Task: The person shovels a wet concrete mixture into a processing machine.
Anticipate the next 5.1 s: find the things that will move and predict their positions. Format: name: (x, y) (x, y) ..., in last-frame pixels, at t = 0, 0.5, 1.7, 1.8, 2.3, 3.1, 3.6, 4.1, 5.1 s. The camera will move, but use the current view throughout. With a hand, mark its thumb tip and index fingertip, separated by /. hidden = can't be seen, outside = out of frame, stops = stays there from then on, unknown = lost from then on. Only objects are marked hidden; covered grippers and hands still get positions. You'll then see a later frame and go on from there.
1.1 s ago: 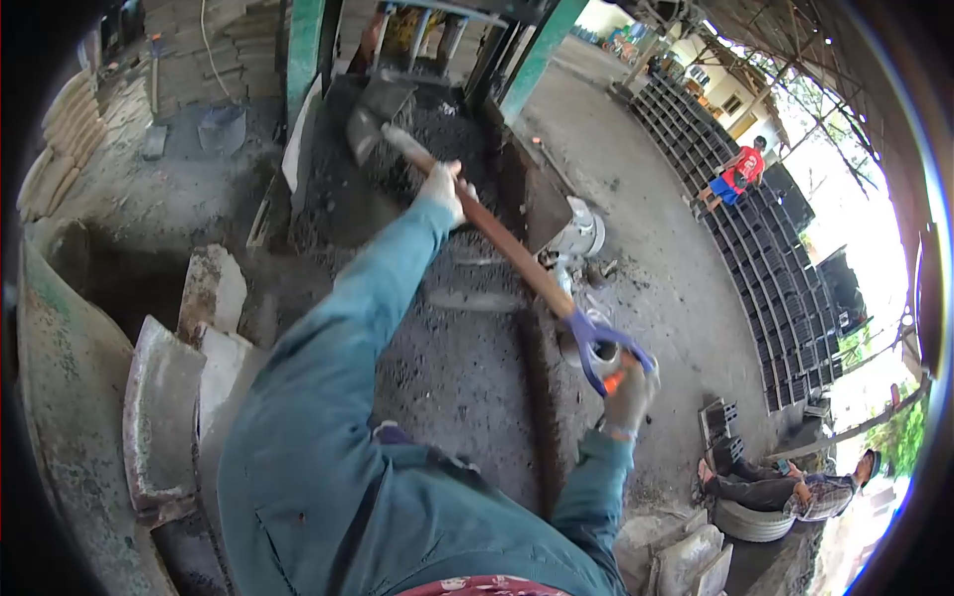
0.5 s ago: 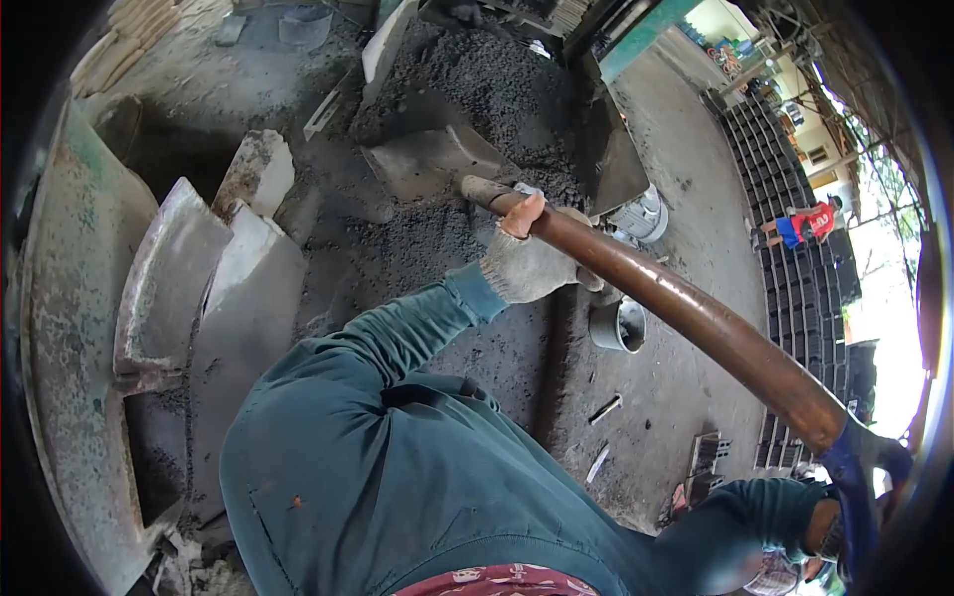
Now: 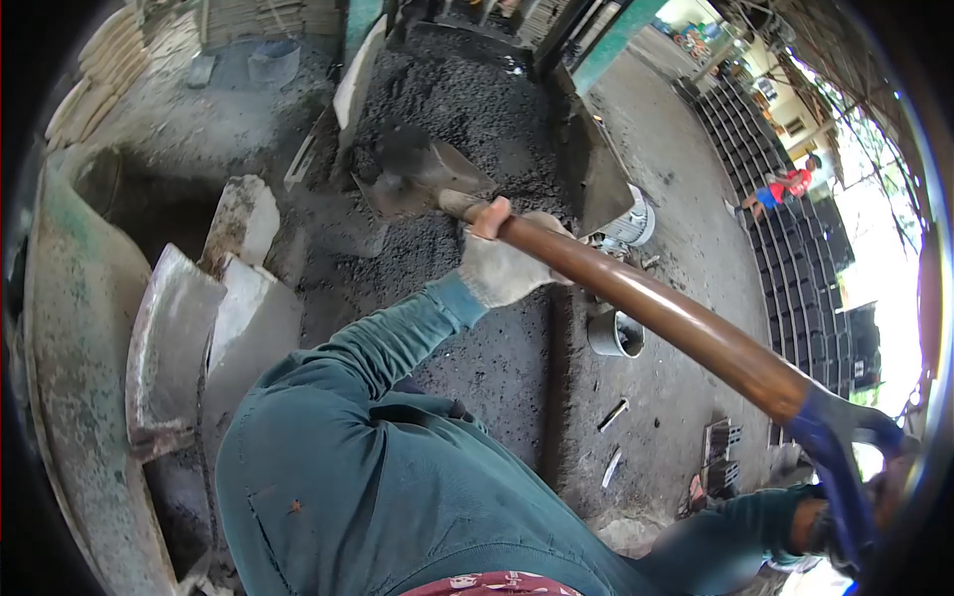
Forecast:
shovel with wooden shaft and blue D-handle: (589, 268) (560, 267) (420, 300) (412, 316) (408, 270) (484, 293) (441, 279) (492, 265) (554, 307)
left hand: (498, 197)/(561, 226) (559, 212)/(567, 227) (419, 276)/(415, 281) (420, 308)/(415, 307) (409, 254)/(405, 253) (485, 284)/(480, 283) (430, 265)/(428, 267) (484, 256)/(481, 257) (548, 297)/(544, 301)
right hand: (853, 413)/(870, 394) (635, 437)/(636, 432) (448, 350)/(451, 351) (435, 388)/(436, 389) (424, 322)/(425, 325) (494, 359)/(491, 361) (493, 324)/(489, 327) (550, 300)/(549, 302) (574, 352)/(572, 351)

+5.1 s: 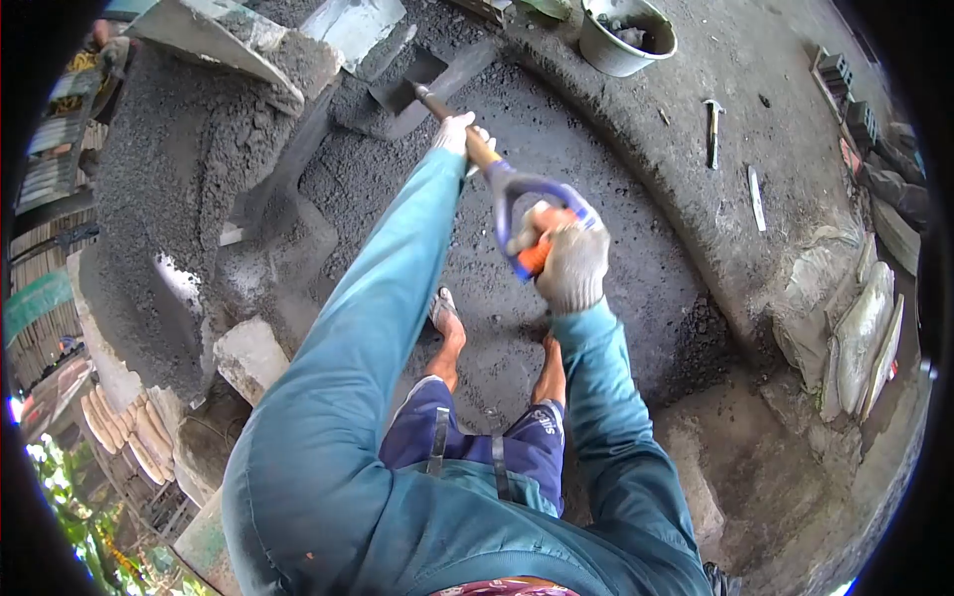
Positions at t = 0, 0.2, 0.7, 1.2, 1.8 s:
shovel with wooden shaft and blue D-handle: (471, 143) (477, 191) (422, 202) (471, 247) (501, 279)
left hand: (470, 113)/(471, 124) (483, 168)/(482, 176) (414, 175)/(420, 189) (490, 239)/(491, 245) (487, 251)/(486, 259)
right hand: (549, 224)/(550, 211) (574, 289)/(577, 264) (475, 292)/(494, 246) (575, 361)/(585, 334) (567, 400)/(587, 356)

